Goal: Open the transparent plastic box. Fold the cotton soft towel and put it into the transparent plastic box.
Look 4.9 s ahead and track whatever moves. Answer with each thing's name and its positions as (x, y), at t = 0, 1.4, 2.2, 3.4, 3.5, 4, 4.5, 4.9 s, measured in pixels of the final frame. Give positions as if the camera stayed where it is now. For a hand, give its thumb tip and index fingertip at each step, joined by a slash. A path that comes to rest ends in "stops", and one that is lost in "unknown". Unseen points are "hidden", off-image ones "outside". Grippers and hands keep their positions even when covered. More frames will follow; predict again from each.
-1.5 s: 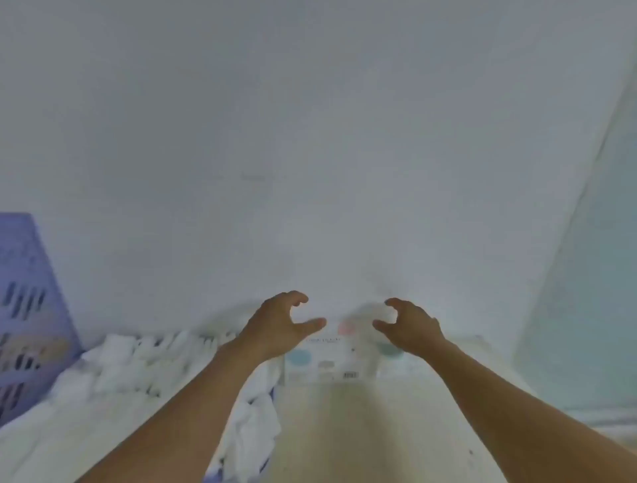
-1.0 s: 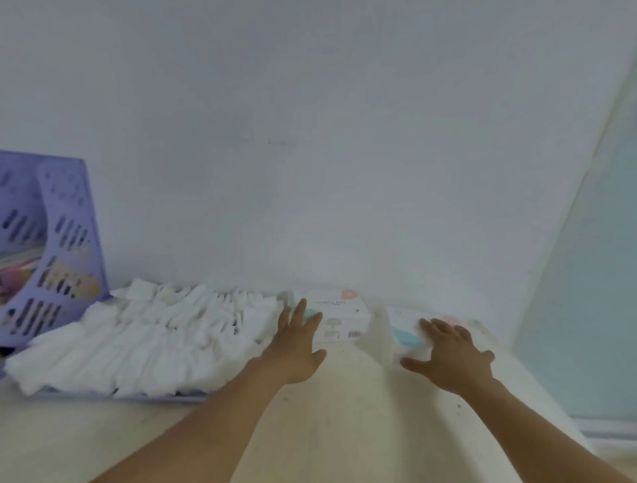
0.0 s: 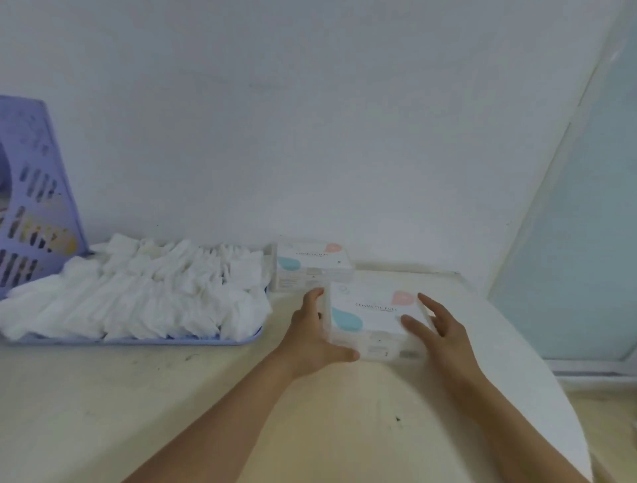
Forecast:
transparent plastic box: (376, 322) (337, 363) (318, 382) stops
stack of white cotton towels: hidden hidden (225, 319) (237, 305) (237, 305) (239, 321) (241, 329) (238, 332)
left hand: (366, 354)/(329, 290) (254, 332)/(245, 343) (206, 316)/(207, 313) (224, 295)/(249, 296) (219, 296)/(248, 296) (221, 294)/(250, 298) (223, 294)/(269, 307) (233, 303)/(265, 310)
right hand: (403, 317)/(417, 291) (319, 354)/(378, 349) (237, 305)/(271, 300) (252, 294)/(245, 302) (258, 291)/(252, 302) (252, 301)/(259, 312) (245, 316)/(248, 310) (276, 290)/(275, 285)

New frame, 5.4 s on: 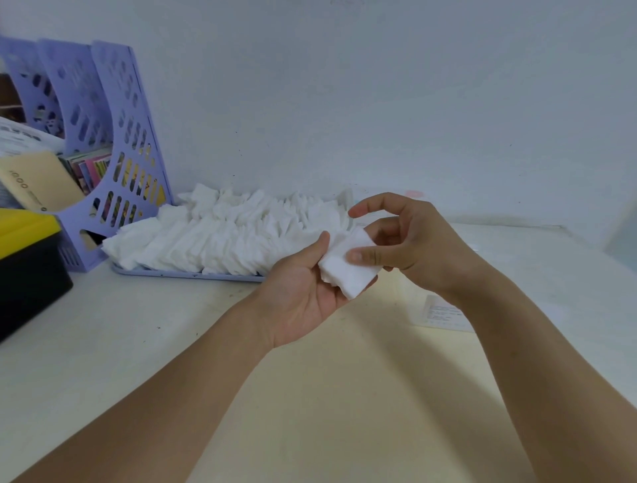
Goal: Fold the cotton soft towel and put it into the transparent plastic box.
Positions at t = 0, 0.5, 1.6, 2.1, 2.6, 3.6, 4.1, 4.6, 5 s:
stack of white cotton towels: (348, 262) (346, 263) (359, 278) (341, 259) (333, 255) (330, 268) (331, 263) (335, 265) (336, 265)
left hand: (326, 234)/(361, 242) (333, 237)/(357, 243) (342, 246)/(376, 257) (342, 231)/(353, 236) (338, 233)/(352, 245) (349, 242)/(369, 249) (328, 227)/(361, 242) (329, 237)/(354, 247) (344, 237)/(357, 243)
right hand: (349, 255)/(352, 218) (342, 260)/(355, 220) (363, 267)/(347, 231) (360, 200)/(354, 207) (308, 253)/(331, 185) (319, 306)/(312, 220) (326, 297)/(320, 239) (349, 259)/(336, 236) (352, 263)/(340, 234)

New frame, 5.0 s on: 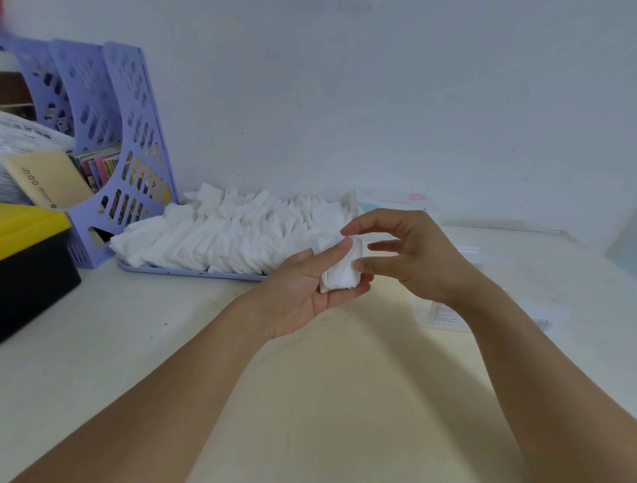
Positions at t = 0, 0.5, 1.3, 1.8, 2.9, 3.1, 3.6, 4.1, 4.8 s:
transparent plastic box: (490, 297) (490, 297) (490, 297) (490, 297) (509, 304) (506, 301) (480, 298) (462, 294) (462, 294)
stack of white cotton towels: (341, 265) (343, 266) (350, 269) (352, 287) (513, 284) (524, 290) (510, 295) (503, 287) (492, 275)
left hand: (350, 238)/(362, 244) (339, 247)/(359, 250) (343, 237)/(367, 253) (339, 242)/(374, 275) (486, 320)/(450, 299) (468, 316)/(422, 314) (454, 314)/(404, 309) (350, 217)/(347, 208) (304, 263)/(294, 225)
right hand: (357, 264)/(346, 235) (360, 266)/(351, 241) (358, 264)/(348, 233) (350, 276)/(337, 240) (504, 273)/(522, 272) (514, 278)/(525, 265) (487, 291)/(499, 268) (396, 200)/(399, 200) (318, 250)/(355, 231)

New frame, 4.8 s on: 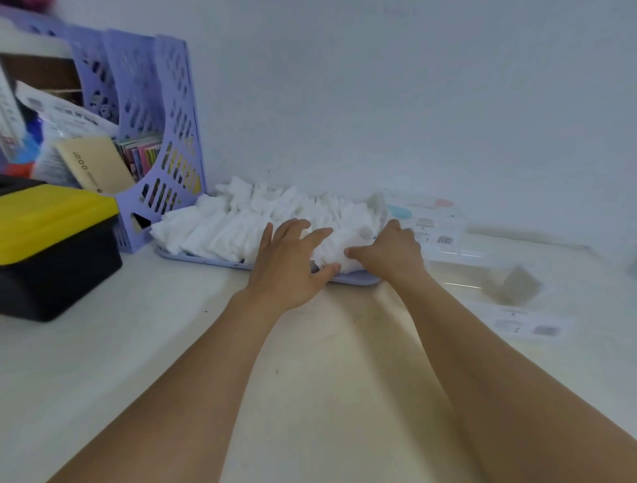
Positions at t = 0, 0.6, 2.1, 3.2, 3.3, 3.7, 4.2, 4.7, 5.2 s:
stack of white cotton towels: (338, 253) (336, 251) (320, 209) (379, 266) (378, 268) (369, 265) (377, 262) (372, 265) (370, 277)
left hand: (337, 262)/(328, 224) (343, 267)/(312, 219) (293, 220)/(275, 196) (359, 256)/(387, 255) (374, 251)/(398, 255) (376, 253)/(384, 256) (371, 234)/(402, 246) (385, 244)/(402, 254) (391, 259)/(400, 264)
right hand: (348, 250)/(384, 233) (351, 259)/(373, 237) (361, 216)/(367, 211) (390, 258)/(379, 213) (383, 260)/(372, 216) (349, 294)/(361, 213) (352, 302)/(359, 214) (356, 302)/(363, 208) (357, 313)/(355, 217)

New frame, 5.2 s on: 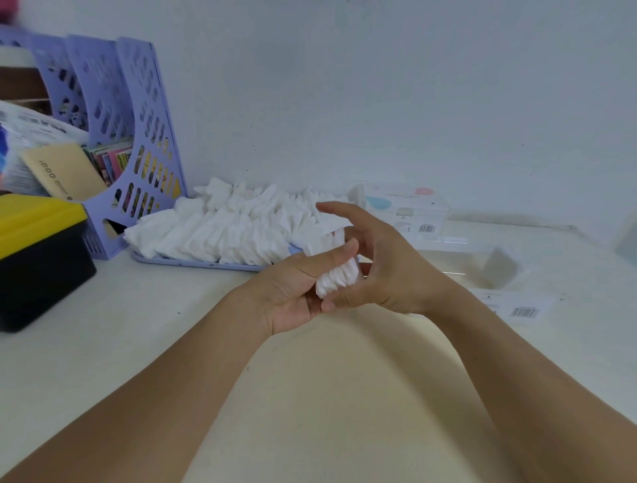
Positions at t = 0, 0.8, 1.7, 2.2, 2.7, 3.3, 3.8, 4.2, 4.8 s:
transparent plastic box: (478, 285) (478, 285) (478, 285) (478, 285) (471, 288) (462, 287) (456, 286) (455, 285) (465, 282)
stack of white cotton towels: (336, 267) (333, 266) (349, 276) (493, 230) (482, 257) (474, 273) (479, 289) (480, 288) (477, 266)
left hand: (355, 247)/(368, 253) (354, 251)/(373, 255) (358, 304)/(382, 271) (456, 280)/(434, 264) (448, 292)/(414, 287) (441, 294)/(401, 287) (441, 294)/(402, 288) (440, 293)/(402, 286) (259, 218)/(269, 209)
right hand: (326, 304)/(319, 207) (319, 302)/(313, 217) (345, 271)/(329, 251) (486, 217)/(511, 215) (465, 242)/(494, 238) (442, 277)/(476, 230) (473, 268)/(476, 246) (481, 264)/(477, 235) (324, 245)/(327, 230)

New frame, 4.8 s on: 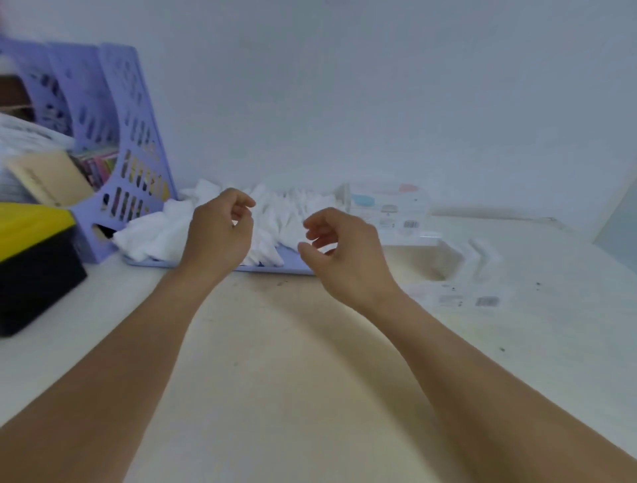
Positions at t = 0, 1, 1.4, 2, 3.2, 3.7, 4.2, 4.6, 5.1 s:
stack of white cotton towels: hidden (250, 243) (256, 245) (305, 236) (304, 246) (296, 250) (308, 255) (312, 252) (433, 224)
left hand: (242, 219)/(252, 210) (226, 261)/(236, 223) (232, 262)/(239, 224) (307, 242)/(305, 228) (299, 234)/(307, 232) (306, 248)/(300, 228) (317, 263)/(323, 237) (319, 264)/(315, 223) (424, 277)/(400, 248)
right hand: (304, 244)/(307, 229) (244, 254)/(262, 243) (269, 246)/(279, 254) (312, 226)/(319, 233) (309, 241)/(317, 244) (284, 210)/(310, 204) (298, 279)/(295, 241) (308, 256)/(300, 226) (425, 224)/(447, 207)

